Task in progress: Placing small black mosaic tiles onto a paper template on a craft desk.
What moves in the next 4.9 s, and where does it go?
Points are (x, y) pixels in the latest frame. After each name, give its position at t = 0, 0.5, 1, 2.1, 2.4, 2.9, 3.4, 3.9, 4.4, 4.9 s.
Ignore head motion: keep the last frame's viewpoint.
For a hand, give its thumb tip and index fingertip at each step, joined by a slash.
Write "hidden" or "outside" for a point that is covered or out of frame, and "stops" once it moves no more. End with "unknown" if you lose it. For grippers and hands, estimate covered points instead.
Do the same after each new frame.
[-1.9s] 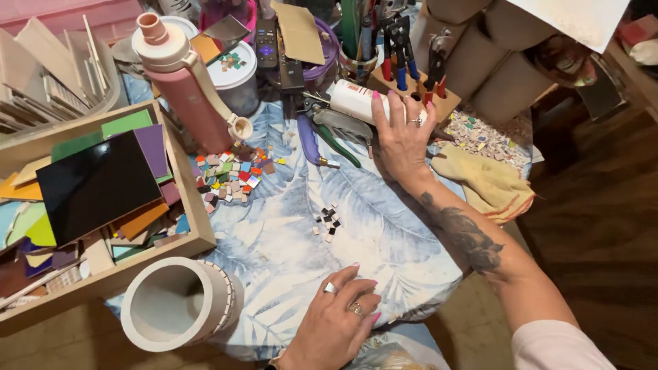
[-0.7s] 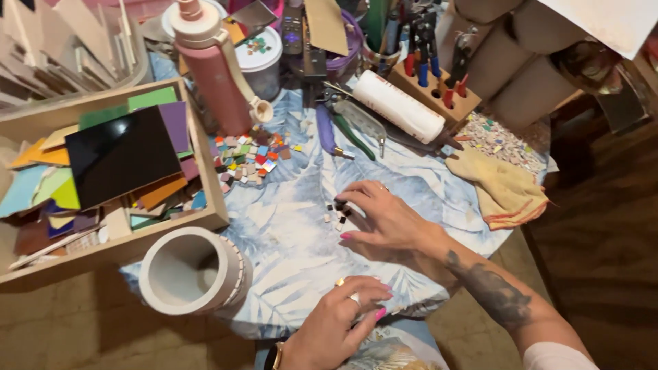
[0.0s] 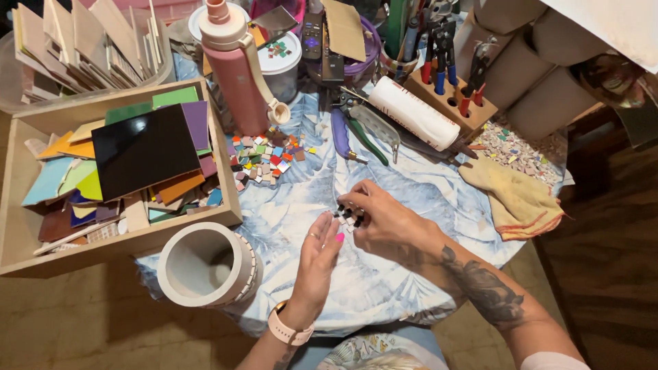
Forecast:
bunch of small black mosaic tiles: (347, 215) (348, 216) (349, 219) hidden hidden hidden hidden (336, 245) (325, 240) (348, 233)
left hand: (340, 235)/(326, 213) (340, 226)/(329, 208) (342, 229)/(332, 208) (337, 228)/(327, 207) (343, 226)/(332, 205) (341, 227)/(330, 206) (336, 229)/(330, 211) (318, 228)/(335, 221) (308, 223)/(326, 215) (337, 215)/(350, 208)
right hand: (359, 231)/(338, 201) (353, 229)/(344, 207) (353, 227)/(346, 213) (339, 224)/(349, 213) (344, 218)/(355, 215) (340, 218)/(356, 221) (347, 205)/(362, 213) (334, 232)/(334, 240) (346, 207)/(354, 205) (574, 95)/(580, 96)

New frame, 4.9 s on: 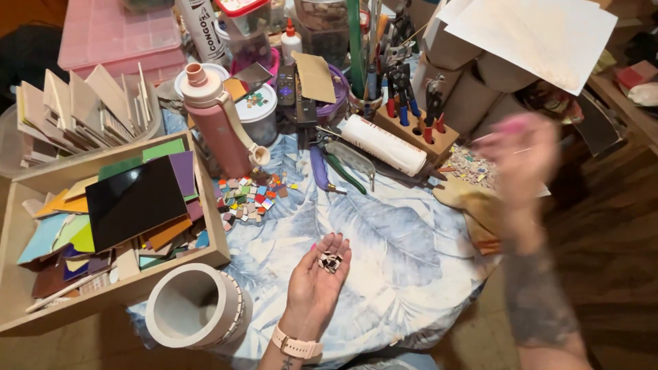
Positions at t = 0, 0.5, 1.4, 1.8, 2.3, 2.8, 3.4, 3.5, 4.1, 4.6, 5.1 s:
bunch of small black mosaic tiles: (330, 262) (327, 269) (295, 262) (277, 281) (288, 284) (317, 262) (320, 268) (310, 254) hidden hidden hidden
white sandpaper sheet: (533, 35) (533, 29) (490, 156) (409, 263) (368, 265) (363, 254) stops
single small black tile: hidden hidden hidden hidden hidden hidden (353, 258) (366, 251) (375, 265) (373, 265) (373, 259)
left hand: (319, 246)/(330, 237) (317, 254)/(328, 243) (276, 252)/(290, 236) (256, 273)/(271, 255) (269, 276)/(282, 259) (289, 247)/(318, 231) (302, 250)/(322, 241) (299, 236)/(311, 244) (300, 185)/(302, 191) (308, 187)/(308, 188) (312, 196)/(310, 192)
right hand: (506, 121)/(512, 122) (576, 59)/(579, 58) (568, 200)/(557, 175) (459, 230)/(453, 221) (387, 211)/(379, 207) (353, 237)/(344, 229) (357, 262)/(355, 260) (369, 255)/(368, 251) (378, 270)/(378, 266) (374, 270)/(374, 266) (375, 263)/(375, 257)

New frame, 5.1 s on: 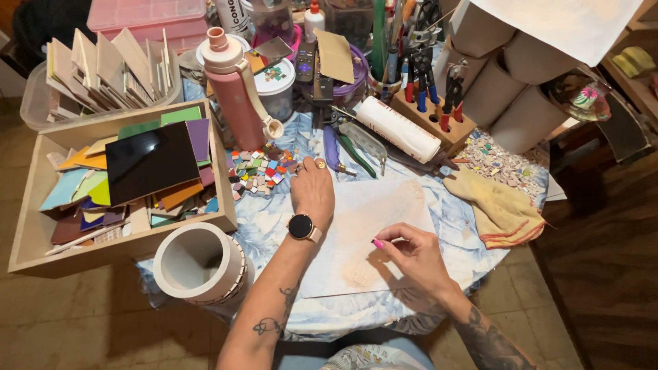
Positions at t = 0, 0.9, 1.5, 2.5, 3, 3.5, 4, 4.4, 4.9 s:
single small black tile: (373, 241) (370, 220) (367, 209) (362, 238) (359, 253) (358, 257) stops
left hand: (319, 176)/(318, 172) (367, 233)/(369, 209) (363, 219)/(364, 205) (360, 263)/(354, 242) (357, 267)/(356, 248) (356, 271)/(353, 252) (368, 296)/(356, 268) (356, 266)/(355, 252) (361, 271)/(354, 255)
right hand: (374, 244)/(376, 238) (378, 220)/(381, 211) (382, 198)/(383, 221) (370, 235)/(387, 247) (364, 246)/(373, 267) (359, 250)/(370, 271) (385, 264)/(400, 266) (365, 248)/(375, 270) (359, 252)/(369, 271)

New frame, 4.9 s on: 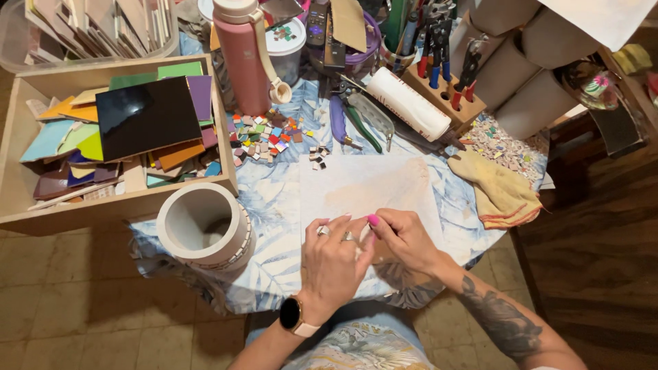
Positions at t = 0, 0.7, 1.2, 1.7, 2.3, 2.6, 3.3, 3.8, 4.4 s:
single small black tile: (370, 225) hidden hidden hidden hidden hidden hidden hidden (397, 232)
left hand: (372, 237)/(367, 221) (375, 280)/(358, 240) (376, 283)/(357, 239) (378, 287)/(358, 237) (377, 289)/(359, 236) (373, 291)/(357, 240) (375, 291)/(357, 238) stops
right hand: (371, 218)/(378, 239) (316, 193)/(329, 194) (321, 196)/(335, 199) (381, 231)/(394, 235) (394, 239)/(408, 243) (313, 190)/(329, 195) (324, 196)/(336, 199) (311, 185)/(326, 189) (398, 226)/(412, 244)

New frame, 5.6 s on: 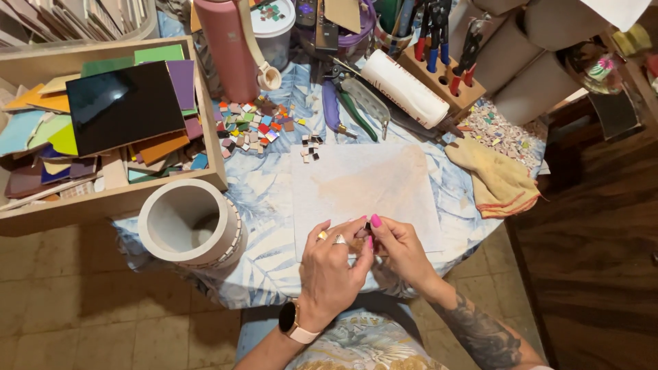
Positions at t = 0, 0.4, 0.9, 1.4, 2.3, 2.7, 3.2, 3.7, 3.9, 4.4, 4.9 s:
single small black tile: (368, 226) (373, 231) (370, 234) (368, 235) hidden hidden hidden hidden hidden (394, 233) (388, 232)
left hand: (368, 240)/(366, 219) (365, 243)/(367, 229) (366, 244)/(366, 227) (365, 244)/(366, 232) (370, 276)/(353, 236) (375, 281)/(355, 235) (376, 284)/(355, 234) (378, 287)/(356, 236) (379, 288)/(358, 236) (384, 243)/(390, 219) (383, 241)/(387, 225)
right hand: (373, 220)/(359, 235) (376, 221)/(381, 244) (376, 223)/(382, 247) (372, 226)/(378, 247) (302, 182)/(318, 185) (386, 231)/(401, 234) (385, 230)/(394, 231) (323, 194)/(334, 196) (413, 244)/(427, 242) (400, 225)/(404, 244) (393, 224)/(390, 242)

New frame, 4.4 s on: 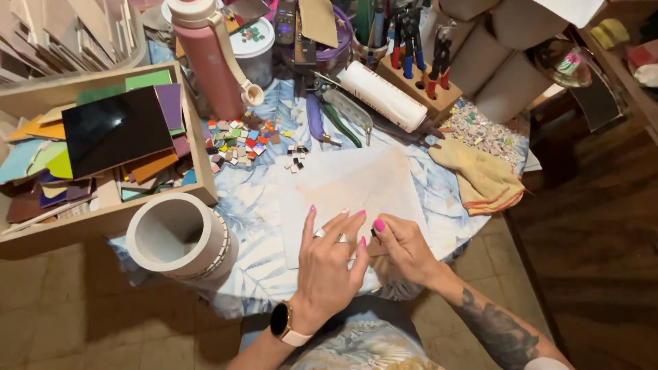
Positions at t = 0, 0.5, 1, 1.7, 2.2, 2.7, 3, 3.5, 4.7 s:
single small black tile: (374, 232) (368, 231) (365, 235) (362, 237) hidden hidden hidden hidden hidden
left hand: (362, 242)/(366, 218) (363, 241)/(366, 225) (361, 243)/(360, 231) (359, 244)/(359, 231) (360, 253)/(350, 234) (359, 284)/(342, 243) (361, 288)/(343, 244) (361, 292)/(342, 243) (362, 296)/(341, 243)
right hand: (378, 224)/(385, 243) (371, 224)/(372, 242) (368, 225)/(374, 246) (366, 230)/(372, 251) (362, 230)/(375, 243) (321, 204)/(332, 207) (332, 212)/(342, 215) (286, 188)/(299, 190) (313, 201)/(319, 202)

